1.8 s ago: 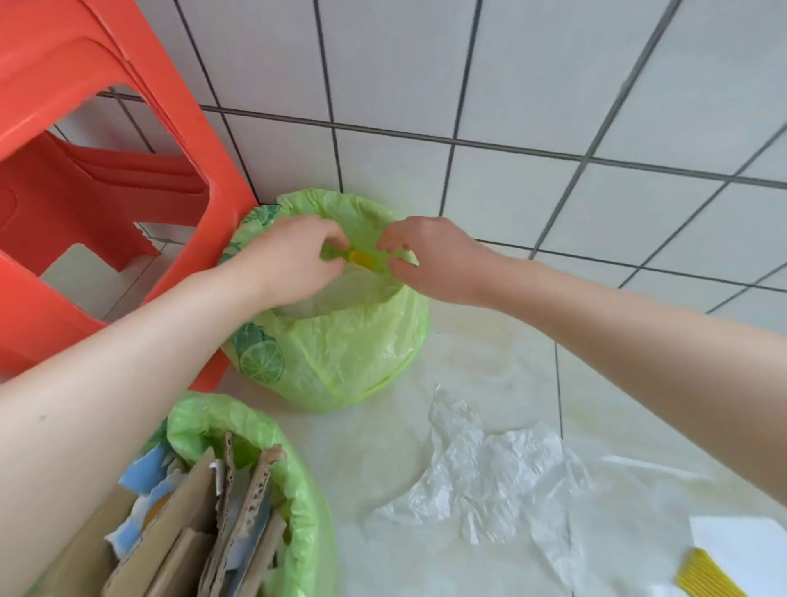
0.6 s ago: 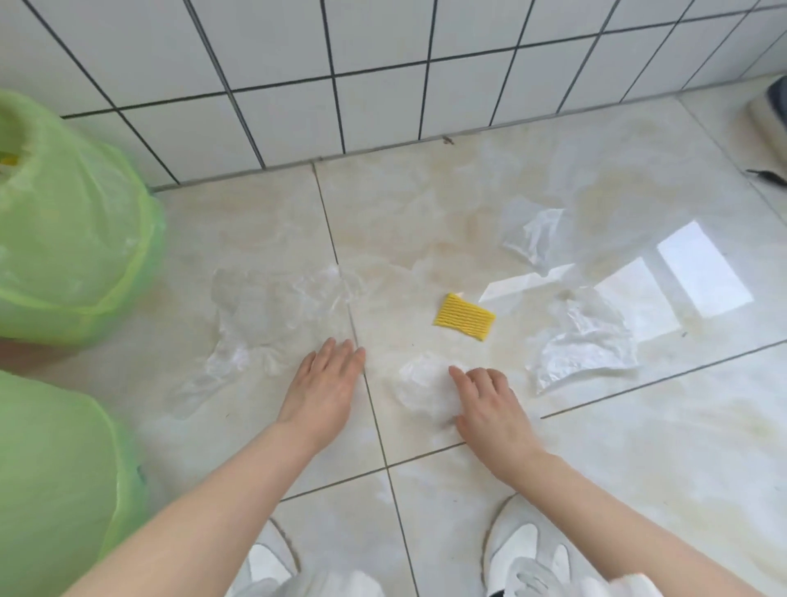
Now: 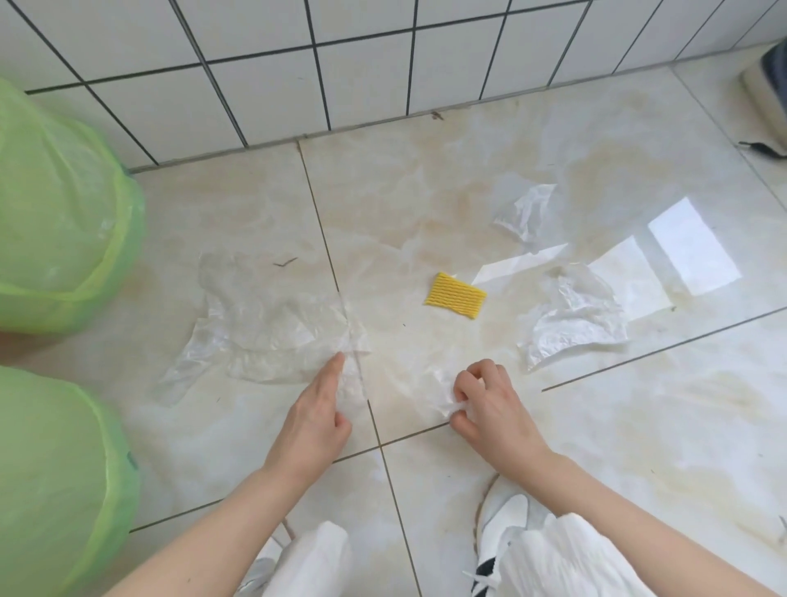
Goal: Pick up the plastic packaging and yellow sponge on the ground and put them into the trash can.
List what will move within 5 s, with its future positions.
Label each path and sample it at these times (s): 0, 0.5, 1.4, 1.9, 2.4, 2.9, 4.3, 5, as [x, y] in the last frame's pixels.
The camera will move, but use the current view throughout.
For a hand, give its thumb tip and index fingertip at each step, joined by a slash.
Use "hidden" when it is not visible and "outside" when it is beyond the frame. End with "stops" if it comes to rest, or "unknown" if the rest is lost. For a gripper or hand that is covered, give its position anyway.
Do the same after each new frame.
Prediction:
large clear plastic film: [261, 326] [261, 329] [272, 343] [303, 383] [283, 332] [259, 307] [214, 364] [220, 366]
crumpled white plastic wrapper: [575, 318] [575, 318] [470, 328] [480, 375] [481, 276] [483, 237] [370, 318] [346, 300]
small translucent plastic scrap: [440, 391] [499, 326] hidden hidden hidden hidden hidden hidden
yellow sponge: [455, 295] [455, 295] [455, 295] [455, 295] [455, 295] [455, 295] [386, 303] [379, 318]
left hand: [332, 412]/[339, 349] [326, 349]/[325, 364] [347, 412]/[348, 351] [337, 451]/[352, 409] [265, 322]/[260, 333] [259, 297]/[236, 272] [225, 367]/[197, 369] [213, 379]/[207, 341]
right hand: [467, 419]/[465, 404] [506, 348]/[501, 324] [479, 394]/[488, 361] [500, 393]/[474, 347] [494, 303]/[485, 285] [490, 254]/[493, 240] [396, 337]/[390, 308] [380, 302]/[363, 277]

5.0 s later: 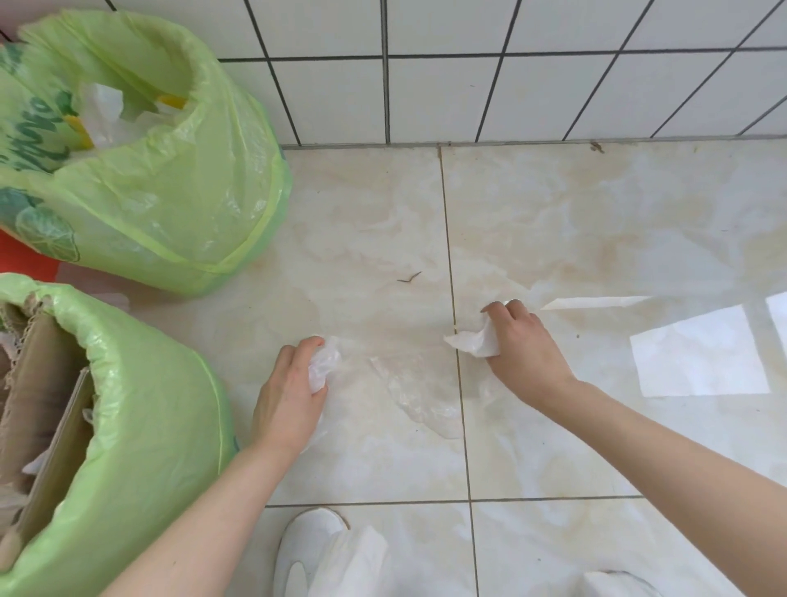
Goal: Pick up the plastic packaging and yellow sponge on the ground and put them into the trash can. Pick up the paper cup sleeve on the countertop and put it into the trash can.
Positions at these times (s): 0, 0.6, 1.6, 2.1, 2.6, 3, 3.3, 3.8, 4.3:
large clear plastic film: [322, 366] [322, 374] [9, 46] outside [105, 126] [61, 117] stops
crumpled white plastic wrapper: [477, 341] [412, 396] outside outside [149, 141] [64, 62] stops
flat clear plastic scrap: [418, 394] [392, 373] hidden hidden hidden hidden hidden hidden hidden
yellow sponge: [489, 358] [479, 370] hidden hidden hidden hidden hidden hidden hidden
left hand: [318, 380]/[319, 340] [317, 391]/[318, 351] [32, 48]/[22, 52] outside [122, 150]/[117, 161] outside unknown
right hand: [503, 346]/[489, 314] [421, 424]/[426, 359] [193, 25]/[198, 18] outside [171, 152]/[182, 153] [30, 18]/outside outside unknown

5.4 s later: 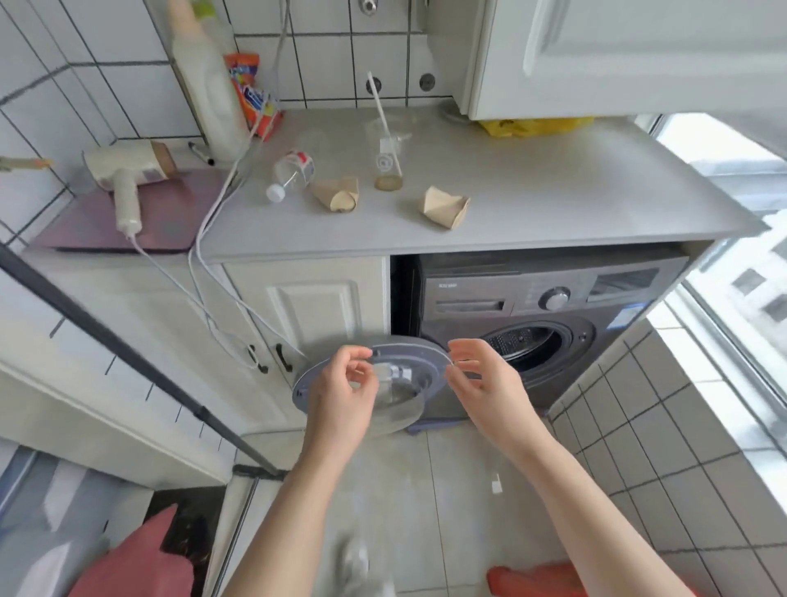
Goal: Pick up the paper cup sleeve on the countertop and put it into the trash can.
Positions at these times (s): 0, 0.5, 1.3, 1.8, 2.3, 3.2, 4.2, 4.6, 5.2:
crushed brown paper cup sleeve: [336, 193] [336, 193] [342, 190] [430, 211] [623, 453] outside outside outside outside
flattened brown paper cup sleeve: [445, 207] [445, 207] [440, 197] [486, 257] [651, 548] outside outside outside outside
left hand: [368, 370]/[372, 357] [336, 214]/[336, 196] [352, 208]/[352, 189] [430, 210]/[431, 201] [628, 456]/[638, 448] outside outside outside outside
right hand: [450, 366]/[447, 346] [421, 225]/[431, 200] [447, 213]/[444, 196] [493, 260]/[491, 254] [660, 565]/[661, 556] outside outside outside outside

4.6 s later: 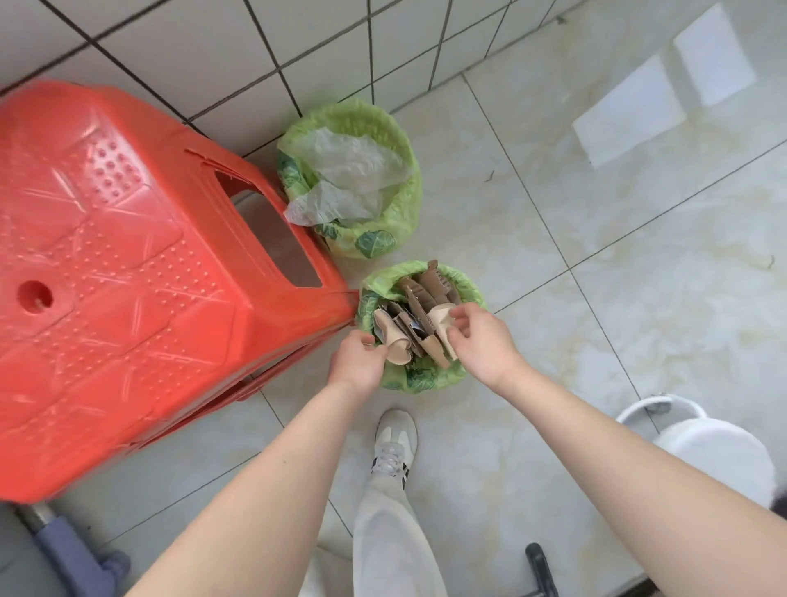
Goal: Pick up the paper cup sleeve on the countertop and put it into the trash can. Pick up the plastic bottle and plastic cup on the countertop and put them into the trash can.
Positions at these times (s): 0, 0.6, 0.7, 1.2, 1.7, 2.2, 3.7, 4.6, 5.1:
flattened brown paper cup sleeve: [444, 327] [442, 343] stops
left hand: [383, 347]/[377, 340] [165, 447]/[176, 424] outside unknown
right hand: [454, 327]/[452, 314] [225, 351]/[216, 324] [8, 467]/outside unknown

